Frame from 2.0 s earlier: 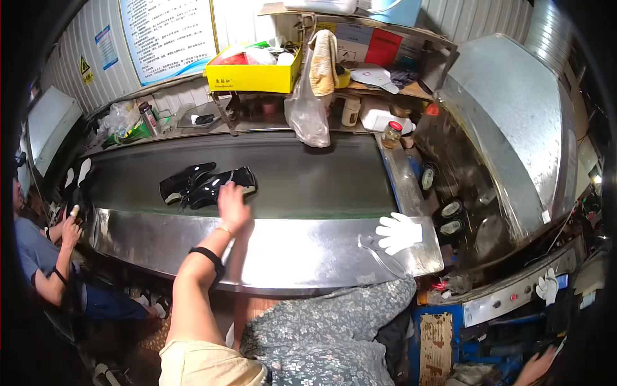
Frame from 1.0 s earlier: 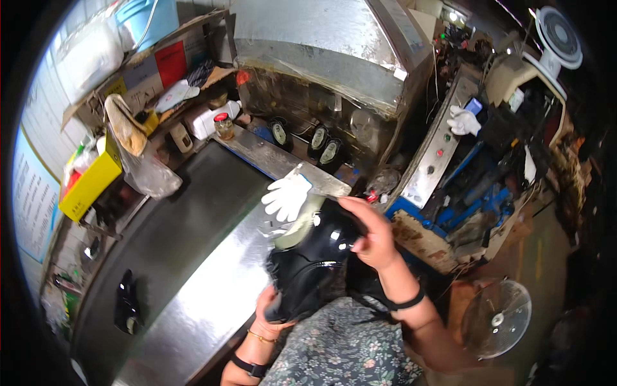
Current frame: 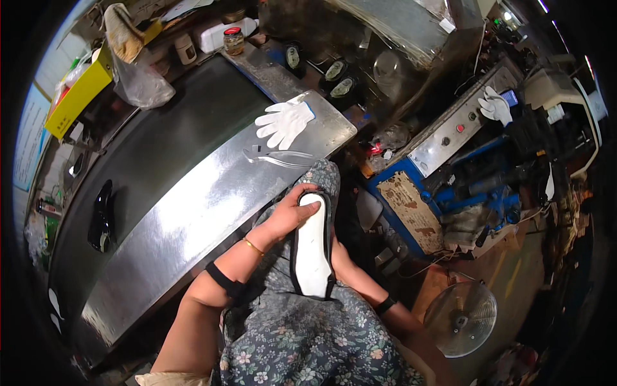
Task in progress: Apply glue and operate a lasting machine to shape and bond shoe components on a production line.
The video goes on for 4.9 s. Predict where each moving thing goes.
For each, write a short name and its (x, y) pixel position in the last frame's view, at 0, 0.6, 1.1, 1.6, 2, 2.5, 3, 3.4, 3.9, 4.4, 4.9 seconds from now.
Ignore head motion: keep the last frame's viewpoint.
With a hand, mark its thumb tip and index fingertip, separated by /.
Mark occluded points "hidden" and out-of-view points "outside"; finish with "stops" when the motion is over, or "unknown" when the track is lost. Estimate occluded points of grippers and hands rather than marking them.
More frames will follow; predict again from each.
black patent shoe on a last: (312, 243) (319, 245) (296, 233) (303, 237) (299, 237) (259, 206) (216, 185) stops
black patent shoe on a last: (548, 183) (548, 183) (548, 183) (548, 183) (548, 183) (548, 183) (541, 192) (336, 216) (324, 229) (318, 229) (376, 268)
left hand: (319, 205)/(318, 191) (326, 202)/(321, 187) (289, 207)/(277, 210) (288, 175)/(295, 200) (297, 218)/(292, 211) (244, 234)/(238, 199) (251, 231)/(252, 216) (320, 157)/(331, 167) (315, 176)/(328, 181) (309, 173)/(323, 182) (312, 208)/(313, 189)
right hand: (337, 223)/(321, 229) (330, 239)/(328, 230) (299, 235)/(321, 216) (338, 191)/(324, 210) (315, 176)/(307, 171) (386, 161)/(384, 157) (515, 206)/(534, 196) (348, 246)/(368, 207) (331, 188)/(324, 179) (334, 179)/(318, 175) (408, 256)/(395, 243)

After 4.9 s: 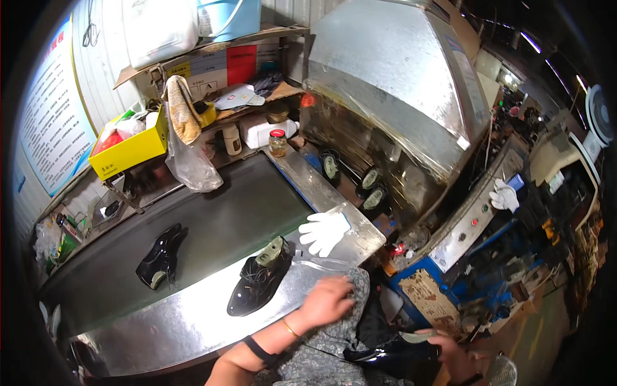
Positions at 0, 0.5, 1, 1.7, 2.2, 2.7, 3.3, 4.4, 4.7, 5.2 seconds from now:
black patent shoe on a last: (260, 277) (260, 277) (260, 277) (260, 277) (260, 277) (260, 277) (260, 277) (260, 277) (268, 268) (405, 278)
black patent shoe on a last: (400, 353) (366, 190) (348, 178) stops
left hand: (348, 306)/(350, 292) (312, 295)/(309, 278) (319, 287)/(314, 273) (321, 290)/(315, 271) (321, 290)/(315, 272) (320, 289)/(314, 273) (320, 289)/(314, 273) (309, 296)/(311, 279) (272, 277)/(254, 252) (339, 318)/(339, 297)
right hand: (428, 341)/(416, 332) (381, 196)/(384, 187) (331, 232)/(330, 214) (328, 255)/(330, 238) (327, 255)/(330, 240) (326, 254)/(329, 239) (328, 255)/(330, 240) (350, 264)/(351, 253) (350, 315)/(349, 309) (417, 314)/(429, 280)

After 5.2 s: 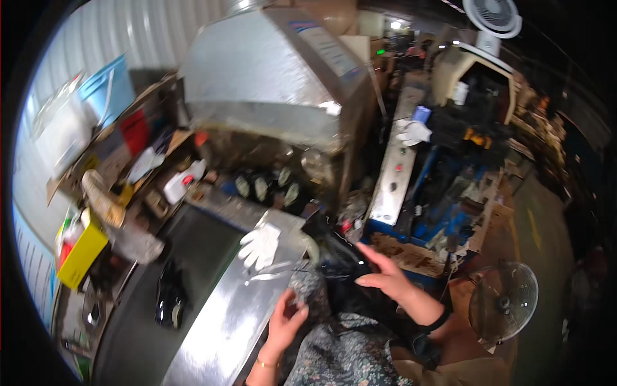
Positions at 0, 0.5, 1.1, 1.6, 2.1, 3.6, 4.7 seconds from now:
black patent shoe on a last: (335, 253) (485, 168) (478, 171) (479, 152) hidden hidden hidden
black patent shoe on a last: (171, 295) (171, 295) (171, 295) (171, 295) (198, 276) hidden (302, 273)
left hand: (301, 313)/(294, 295) (305, 328)/(305, 322) (303, 327)/(303, 321) (262, 321)/(260, 312) (190, 284)/(184, 292) (292, 273)/(306, 274) (293, 289)/(284, 274)
right hand: (361, 279)/(358, 244) (481, 188)/(486, 166) (465, 195)/(472, 175) (473, 163)/(476, 148) (385, 277)/(385, 267) (304, 297)/(295, 285) (310, 290)/(308, 285)

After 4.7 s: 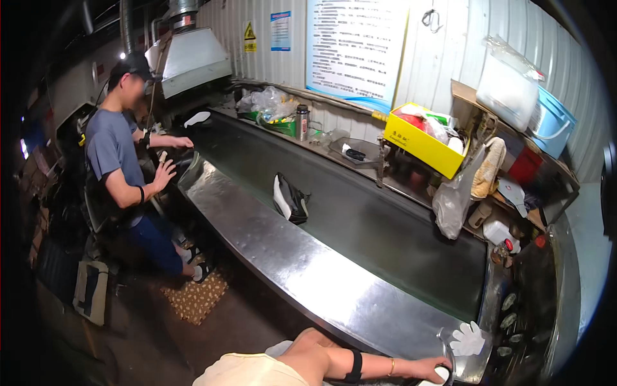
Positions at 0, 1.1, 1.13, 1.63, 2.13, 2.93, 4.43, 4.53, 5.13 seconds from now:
black patent shoe on a last: (434, 376) outside outside outside outside (398, 343) (389, 329) stops
left hand: (440, 383)/(451, 372) outside outside (425, 379)/(417, 374) (449, 368)/(441, 381) (407, 348)/(402, 322) (340, 310)/(343, 299) stops
right hand: outside outside outside outside outside (451, 344)/(459, 337) (439, 362)/(454, 353) stops

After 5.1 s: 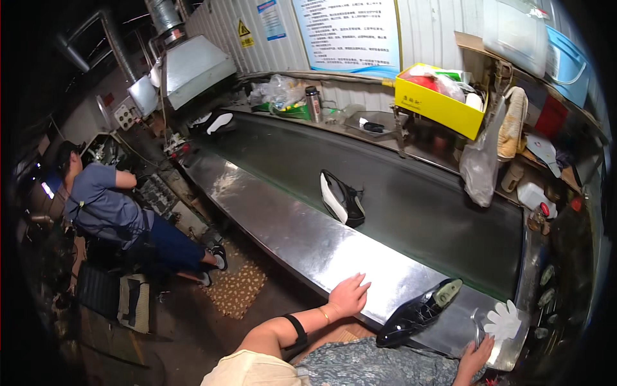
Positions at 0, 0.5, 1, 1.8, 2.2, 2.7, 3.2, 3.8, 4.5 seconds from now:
left hand: (364, 293)/(368, 283) (364, 294)/(367, 285) (364, 294)/(369, 283) (364, 294)/(369, 282) (365, 294)/(369, 283) (365, 294)/(369, 283) (366, 295)/(370, 283) (400, 309)/(405, 297) outside/(431, 376)

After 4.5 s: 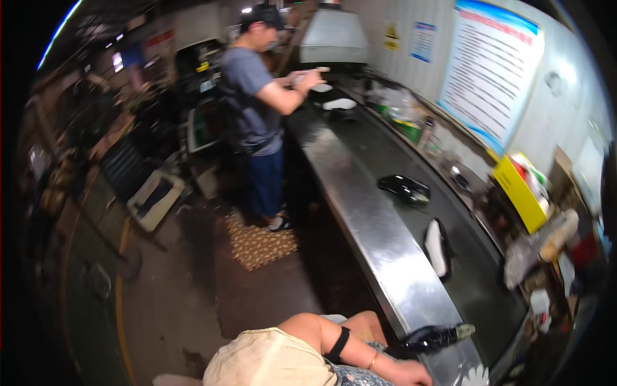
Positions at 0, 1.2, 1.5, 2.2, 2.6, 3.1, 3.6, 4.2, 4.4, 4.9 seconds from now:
black patent shoe on a last: (436, 338) (436, 338) (436, 338) (436, 338) (436, 338) (436, 338) (436, 338) (436, 338) (439, 338) outside
black patent shoe on a last: hidden hidden outside outside outside (510, 385) (513, 382) (516, 376) stops
left hand: outside outside outside outside (473, 375)/(487, 367) outside/(514, 374) (517, 376)/(519, 370) (460, 333)/(473, 316) (442, 350)/(455, 326) (468, 382)/(470, 380)

